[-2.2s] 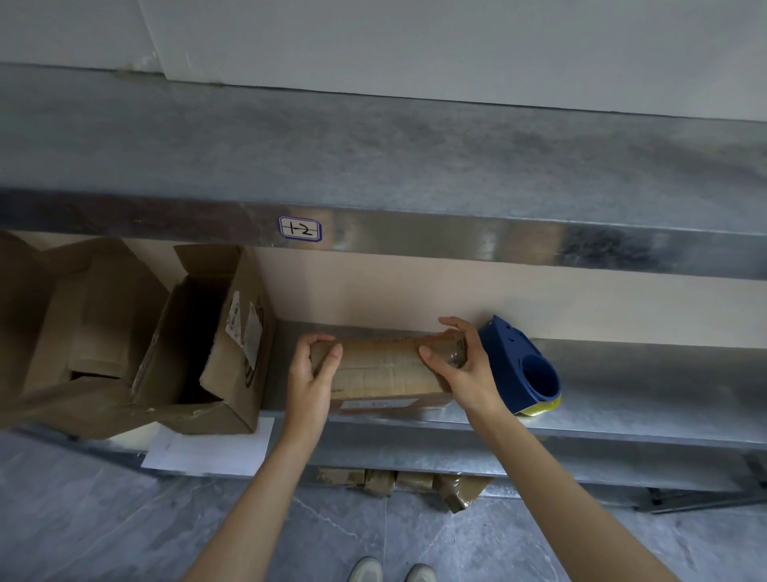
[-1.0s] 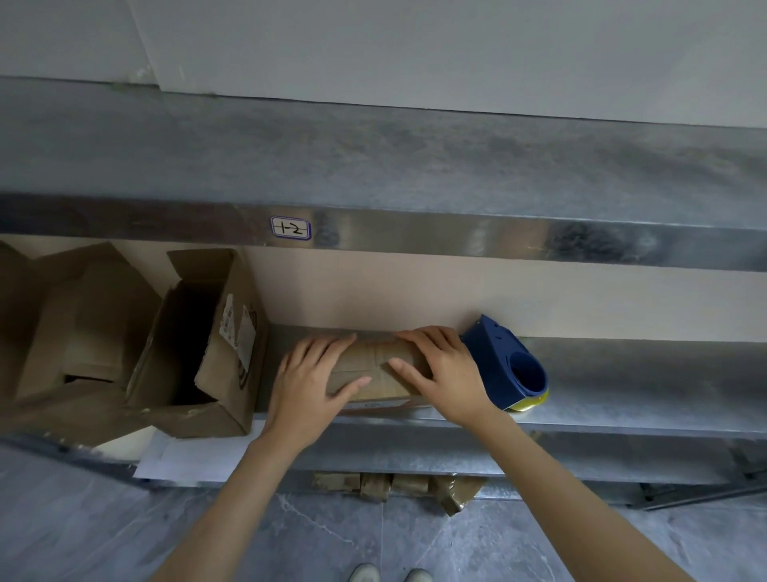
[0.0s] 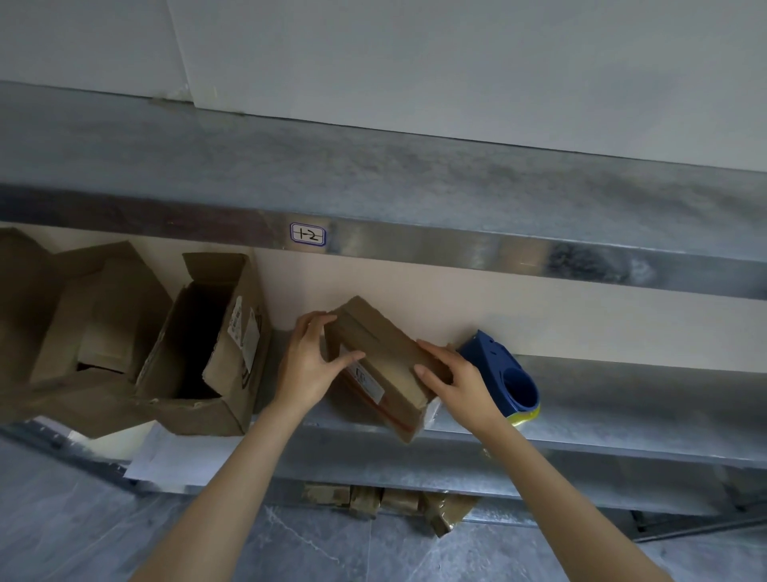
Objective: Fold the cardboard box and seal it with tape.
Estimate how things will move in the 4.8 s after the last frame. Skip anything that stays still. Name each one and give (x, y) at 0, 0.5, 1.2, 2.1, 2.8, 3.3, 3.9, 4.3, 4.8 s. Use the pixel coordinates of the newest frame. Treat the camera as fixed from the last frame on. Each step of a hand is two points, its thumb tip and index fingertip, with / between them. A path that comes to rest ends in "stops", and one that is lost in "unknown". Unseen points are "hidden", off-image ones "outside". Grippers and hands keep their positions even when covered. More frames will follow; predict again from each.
blue tape dispenser: (502, 379) (502, 379) (490, 379) (494, 381) (505, 374) (453, 465) (432, 501) (447, 484) (527, 482)
left hand: (362, 356)/(335, 322) (357, 346)/(338, 315) (357, 384)/(335, 350) (349, 397)/(330, 357) (355, 391)/(346, 352) (372, 395)/(387, 360) (369, 421)/(384, 417) (377, 406)/(382, 410) (327, 412)/(331, 415)
right hand: (417, 367)/(417, 339) (401, 372)/(410, 345) (481, 386)/(487, 356) (483, 381)/(480, 340) (499, 384)/(486, 359) (444, 482)/(429, 448) (428, 525)/(408, 491) (436, 499)/(415, 465) (516, 497)/(495, 462)

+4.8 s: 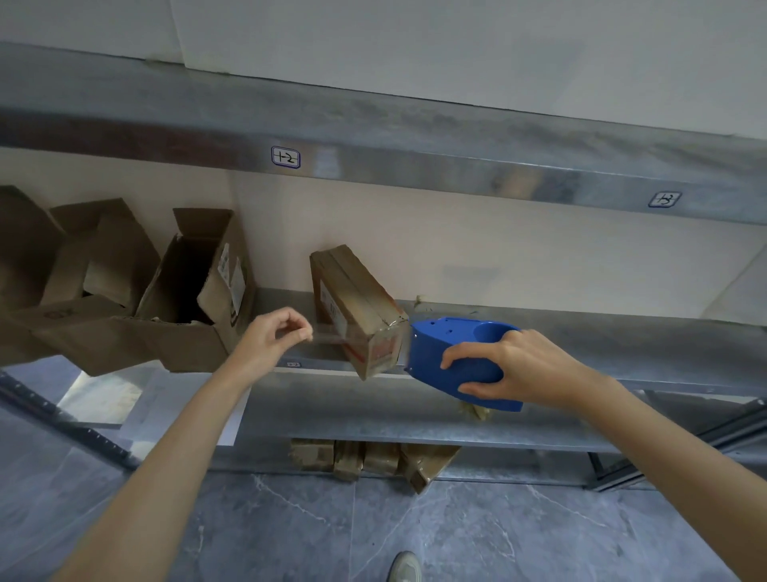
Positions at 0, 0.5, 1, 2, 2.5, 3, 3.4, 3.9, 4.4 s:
blue tape dispenser: (465, 359) (483, 357) (482, 355) (482, 353) (481, 347) stops
left hand: (307, 332)/(310, 334) (350, 337)/(344, 336) (350, 335)/(344, 336) (356, 337)/(357, 314) (356, 322)/(359, 320) (360, 332)/(358, 315) (359, 331)/(355, 304) (356, 325)/(355, 309) (355, 319)/(355, 310)
right hand: (459, 379)/(443, 355) (477, 374)/(462, 351) (475, 370)/(460, 349) (476, 367)/(460, 348) (473, 358)/(458, 340) stops

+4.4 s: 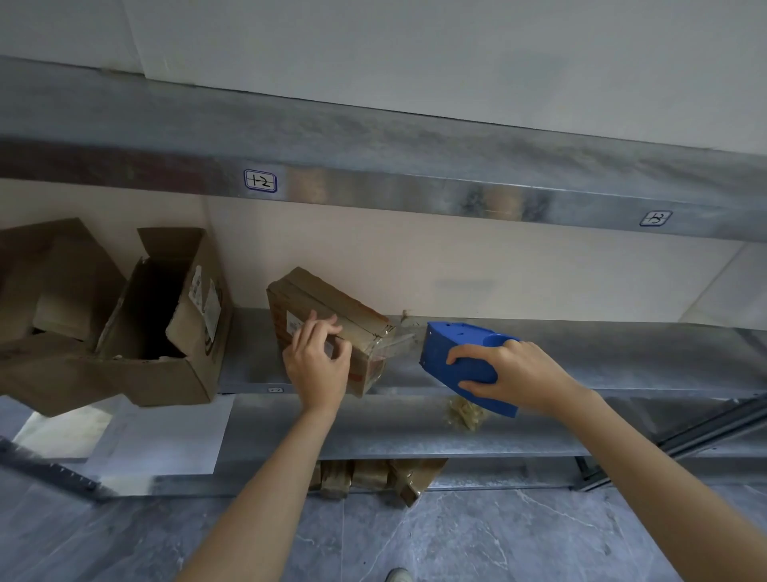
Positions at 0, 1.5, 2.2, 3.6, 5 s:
blue tape dispenser: (471, 365) (447, 363) (470, 353) (424, 325) (425, 318)
left hand: (340, 342)/(340, 333) (358, 370)/(338, 325) (356, 371)/(340, 328) (356, 371)/(339, 324) (360, 364)/(341, 327)
right hand: (463, 378)/(448, 357) (443, 380)/(427, 361) (471, 374)/(451, 359) (412, 338)/(400, 318) (365, 366)/(355, 320)

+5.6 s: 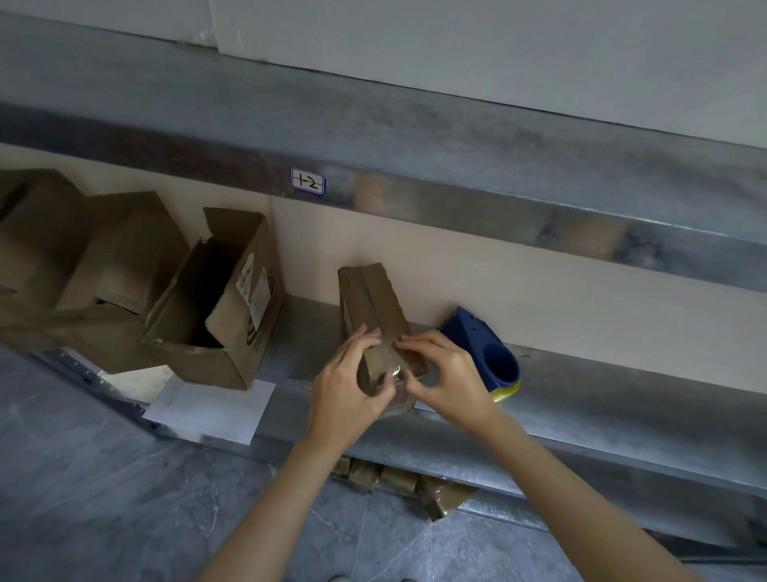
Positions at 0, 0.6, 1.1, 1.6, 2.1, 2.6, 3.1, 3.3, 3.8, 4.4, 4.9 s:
small closed cardboard box: (376, 336) (378, 338) (381, 340) (382, 337) (381, 335) (383, 336) (362, 341) (353, 341) (357, 356) (361, 358) (366, 344)
left hand: (391, 374)/(382, 343) (379, 369)/(382, 346) (371, 375)/(383, 348) (367, 369)/(379, 345) (384, 366)/(380, 337) (396, 388)/(381, 337) (327, 387)/(319, 347) (319, 379)/(315, 349) (338, 384)/(306, 338) (330, 321)/(319, 306) (334, 320)/(330, 312)
right hand: (403, 369)/(398, 341) (421, 364)/(402, 348) (432, 367)/(404, 344) (423, 350)/(408, 327) (403, 358)/(402, 328) (406, 386)/(401, 347) (366, 402)/(357, 364) (357, 388)/(347, 358) (391, 357)/(383, 308) (405, 336)/(418, 324) (394, 334)/(398, 310)

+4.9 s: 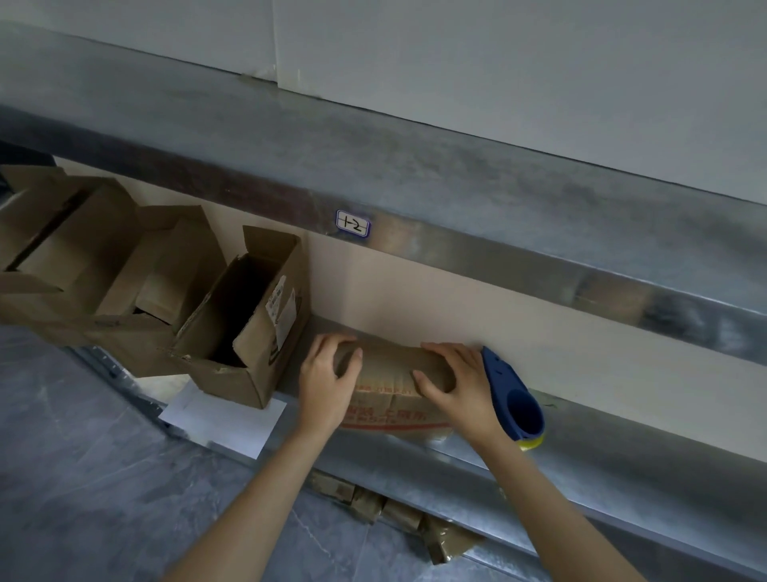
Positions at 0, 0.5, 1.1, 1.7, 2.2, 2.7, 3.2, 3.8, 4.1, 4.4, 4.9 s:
blue tape dispenser: (513, 400) (513, 400) (513, 400) (490, 408) (495, 401) (498, 399) (504, 383) (436, 413) (437, 413) (455, 432) (470, 479)
left hand: (357, 350)/(354, 341) (368, 379)/(342, 349) (386, 390)/(367, 356) (371, 397)/(355, 353) (363, 412)/(343, 371) (363, 409)/(345, 369) (377, 405)/(363, 372) (393, 427)/(387, 374) (377, 421)/(372, 368) (370, 376)/(371, 332) (394, 396)/(426, 377)
right hand: (416, 371)/(423, 346) (417, 366)/(425, 341) (410, 426)/(424, 377) (489, 394)/(495, 366) (476, 403)/(489, 361) (480, 406)/(489, 352) (488, 384)/(485, 364) (421, 421)/(407, 377) (423, 415)/(407, 376) (432, 434)/(424, 387) (449, 491)/(425, 450)

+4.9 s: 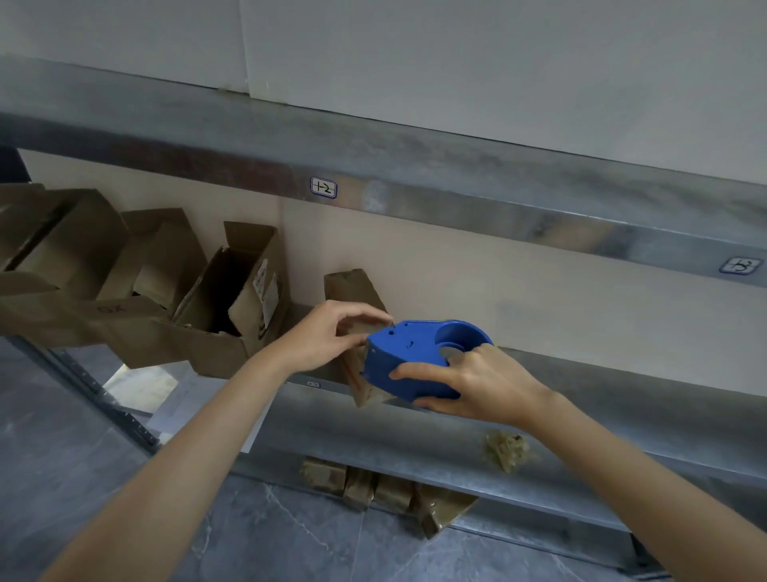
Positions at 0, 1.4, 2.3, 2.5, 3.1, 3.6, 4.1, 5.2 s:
blue tape dispenser: (427, 359) (486, 383) (483, 382) (482, 384) (490, 381) (485, 375) (484, 374) (460, 379)
left hand: (370, 337)/(394, 318) (336, 363)/(337, 359) (352, 364)/(364, 341) (352, 363)/(363, 340) (361, 349)/(364, 347) (363, 364)/(364, 347) (363, 359)/(363, 345) (371, 378)/(364, 332)
right hand: (418, 391)/(397, 362) (480, 401)/(454, 373) (472, 399)/(451, 370) (472, 399)/(451, 369) (478, 396)/(458, 364) (475, 388)/(455, 359) (472, 389)/(453, 359) (453, 395)/(432, 367)

